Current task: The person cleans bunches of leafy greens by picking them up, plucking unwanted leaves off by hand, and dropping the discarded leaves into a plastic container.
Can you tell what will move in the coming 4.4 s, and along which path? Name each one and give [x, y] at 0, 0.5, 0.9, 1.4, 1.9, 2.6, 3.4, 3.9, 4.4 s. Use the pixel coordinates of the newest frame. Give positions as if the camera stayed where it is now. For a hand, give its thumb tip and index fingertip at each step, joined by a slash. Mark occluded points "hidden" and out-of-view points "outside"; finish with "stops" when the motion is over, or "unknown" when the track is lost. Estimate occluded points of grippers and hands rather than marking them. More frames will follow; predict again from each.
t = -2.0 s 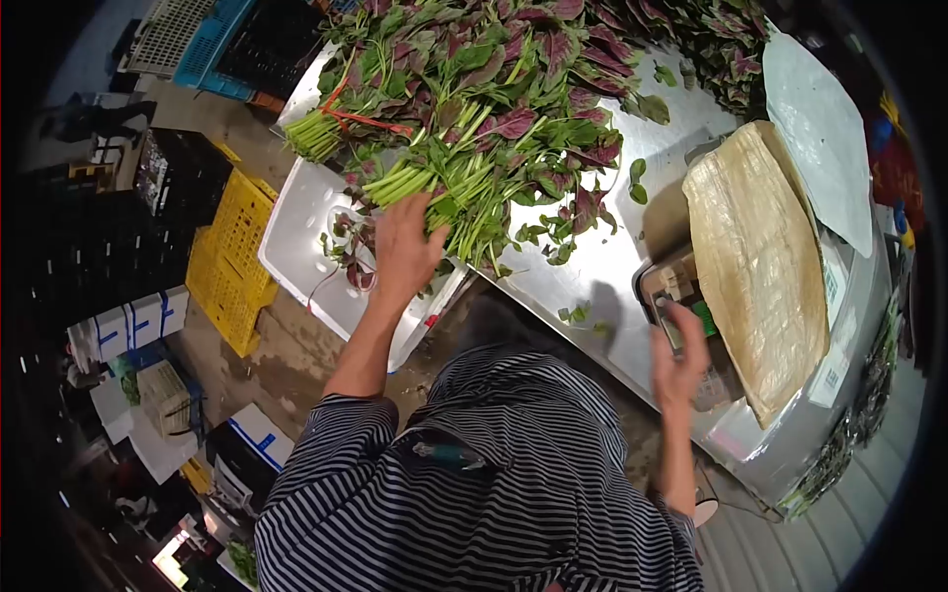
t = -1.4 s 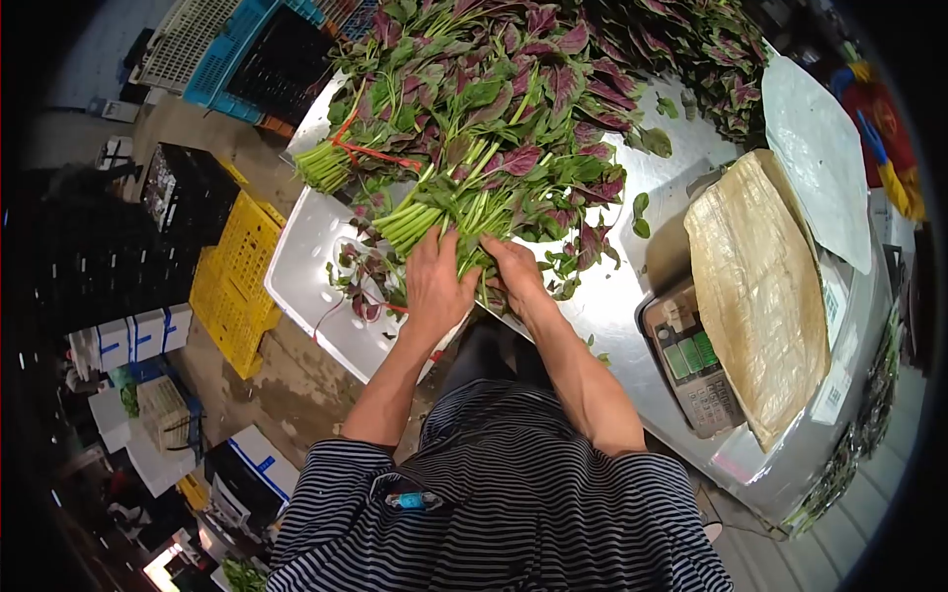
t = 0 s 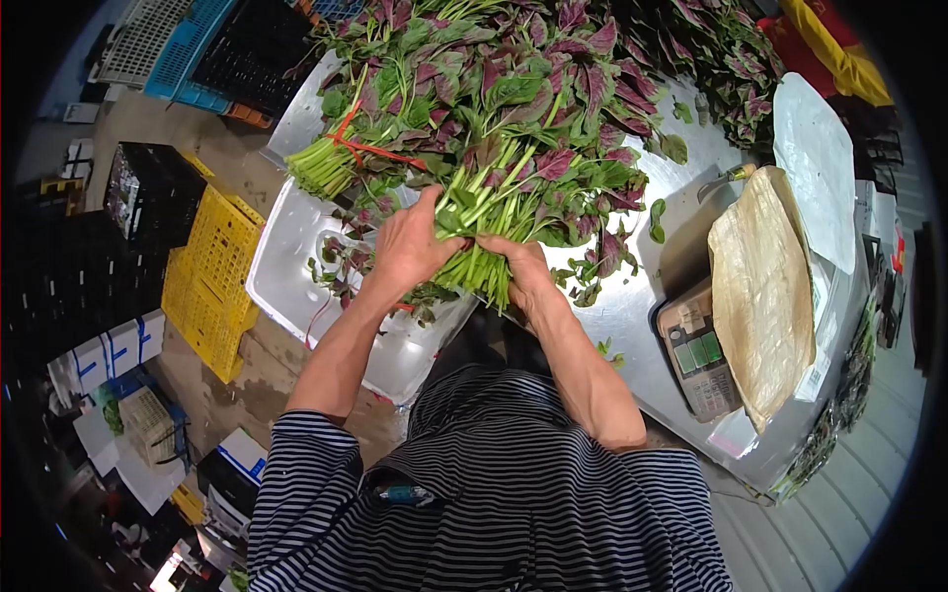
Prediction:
bunch of green and purple amaranth: [496, 170] [499, 161] [487, 151] [485, 155] [480, 150] [483, 123] [496, 80] [490, 63] [553, 53]
left hand: [454, 241]/[436, 197] [464, 234]/[440, 182] [442, 225]/[430, 169] [442, 232]/[434, 189] [422, 224]/[423, 184] [407, 204]/[424, 161] [389, 172]/[425, 116] [404, 147]/[436, 94] [432, 144]/[479, 30]
right hand: [486, 235]/[480, 228] [501, 234]/[497, 230] [528, 237]/[524, 239] [536, 258]/[539, 247] [549, 269]/[548, 259] [445, 181]/[429, 184] [502, 117]/[456, 119] [509, 159]/[487, 151] outside/[490, 1]

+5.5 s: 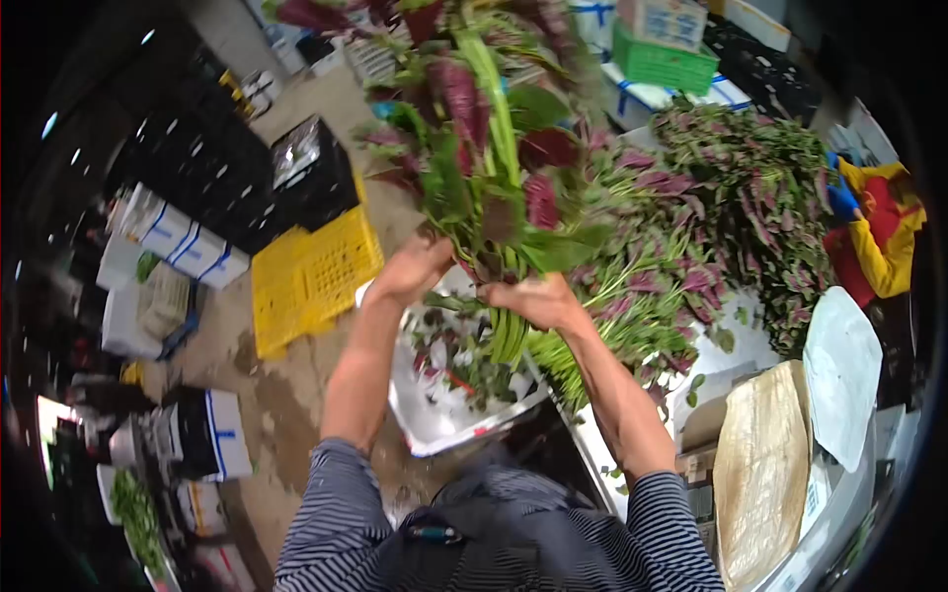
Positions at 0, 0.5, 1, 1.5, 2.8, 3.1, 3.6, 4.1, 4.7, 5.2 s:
bunch of green and purple amaranth: [486, 170] [408, 300] [380, 332] [398, 343] [360, 285] [346, 285] [344, 297] [348, 295] [360, 292] [369, 300]
left hand: [456, 238]/[465, 210] [378, 290]/[399, 279] [369, 327]/[390, 316] [398, 341]/[414, 332] [386, 313]/[392, 295] [377, 266]/[379, 272] [372, 280]/[368, 287] [393, 291]/[379, 293] [367, 269]/[363, 271] [347, 277]/[358, 273]
right hand: [485, 294]/[487, 256] [427, 351]/[420, 338] [415, 373]/[414, 357] [428, 386]/[427, 371] [429, 353]/[431, 316] [486, 348]/[500, 315] [515, 408]/[515, 387] [522, 420]/[522, 404] [509, 410]/[510, 395] [453, 377]/[458, 363]

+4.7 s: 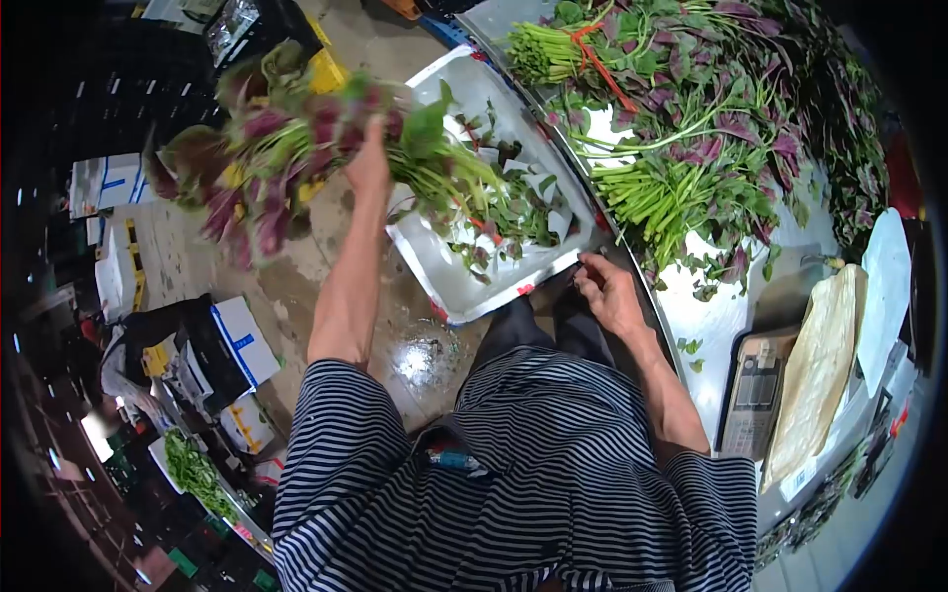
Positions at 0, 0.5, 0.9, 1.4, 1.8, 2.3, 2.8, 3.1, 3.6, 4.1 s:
bunch of green and purple amaranth: [348, 145] [364, 152] [366, 152] [335, 157] [353, 151] [341, 153] [354, 172] [337, 192] stops
left hand: [352, 112]/[346, 117] [325, 131]/[339, 120] [330, 143]/[342, 122] [287, 149]/[300, 129] [303, 142]/[316, 121] [293, 143]/[307, 122] [296, 172]/[307, 147] [291, 201]/[310, 172] [286, 201]/[304, 173] [295, 190]/[306, 174]
right hand: [583, 278]/[580, 256] [507, 241]/[510, 219] [451, 181]/[462, 180] [518, 238]/[527, 222] [440, 156]/[440, 158] [505, 232]/[511, 219] [498, 216]/[497, 213] [513, 197]/[507, 182] [505, 238]/[501, 238] [479, 226]/[460, 213]

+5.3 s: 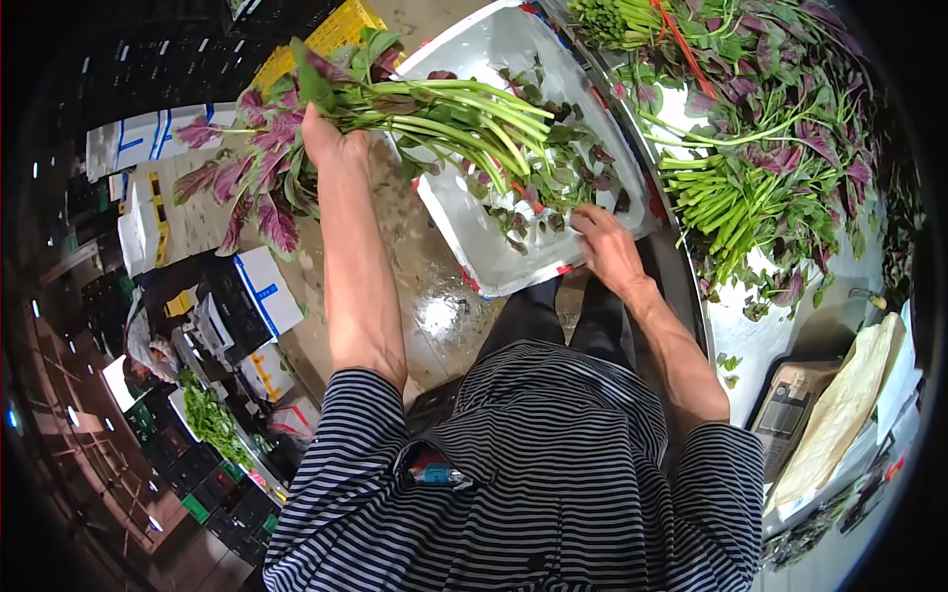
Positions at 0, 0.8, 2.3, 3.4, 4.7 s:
bunch of green and purple amaranth: [358, 115] [391, 113] [357, 123] [398, 121] [385, 144]
left hand: [313, 88]/[328, 76] [345, 80]/[355, 69] [333, 94]/[346, 81] [382, 90]/[395, 78] [322, 132]/[346, 103]
right hand: [579, 236]/[573, 216] [538, 175]/[536, 163] [579, 222]/[576, 212] [504, 175]/[487, 163] [545, 192]/[543, 195]

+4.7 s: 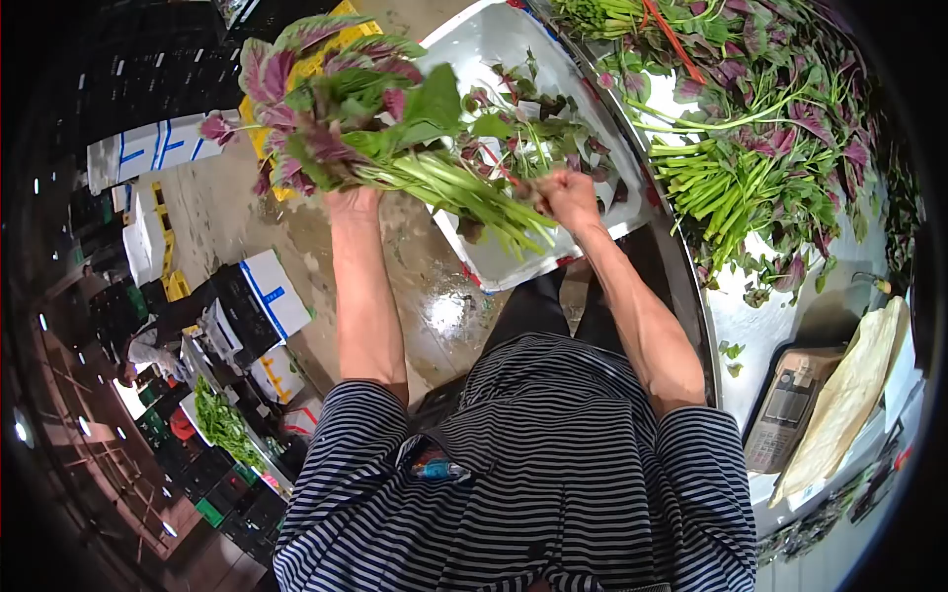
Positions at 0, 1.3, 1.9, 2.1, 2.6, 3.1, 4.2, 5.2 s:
bunch of green and purple amaranth: [378, 145] [365, 133] [386, 111] [389, 108] [398, 109] [409, 106] [390, 129] [386, 125]
left hand: [316, 137]/[338, 108] [341, 102]/[354, 88] [366, 79]/[378, 70] [370, 77]/[383, 68] [373, 83]/[387, 73] [386, 82]/[399, 73] [356, 108]/[369, 88] [345, 111]/[352, 93]
right hand: [539, 185]/[537, 188] [506, 181]/[503, 167] [493, 162]/[481, 148] [519, 180]/[506, 165] [488, 188]/[474, 165] [475, 136]/[485, 142] [529, 158]/[529, 145] [514, 173]/[515, 164]

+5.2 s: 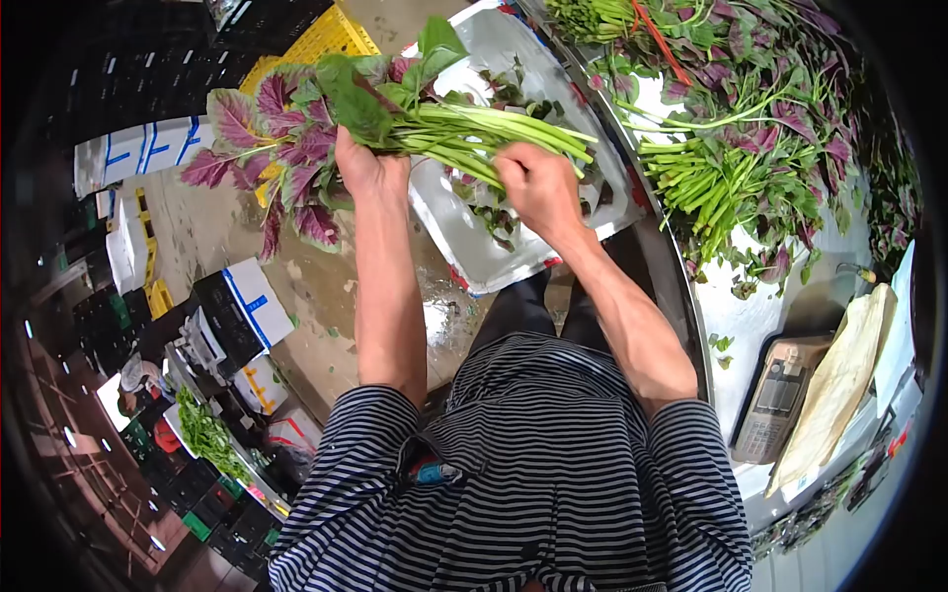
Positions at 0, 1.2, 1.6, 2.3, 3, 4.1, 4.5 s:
bunch of green and purple amaranth: [382, 121] [367, 164] [439, 152] [410, 131] [382, 149] [359, 136] [330, 138]
left hand: [342, 106]/[350, 88] [325, 159]/[348, 124] [383, 115]/[420, 87] [422, 184]/[444, 179] [381, 166]/[384, 172] [378, 175]/[378, 175] [365, 179]/[366, 172]
right hand: [509, 170]/[510, 161] [576, 268]/[569, 201] [484, 250]/[486, 192] [437, 223]/[448, 190] [496, 265]/[496, 263] [487, 279]/[472, 260] [512, 219]/[508, 194]

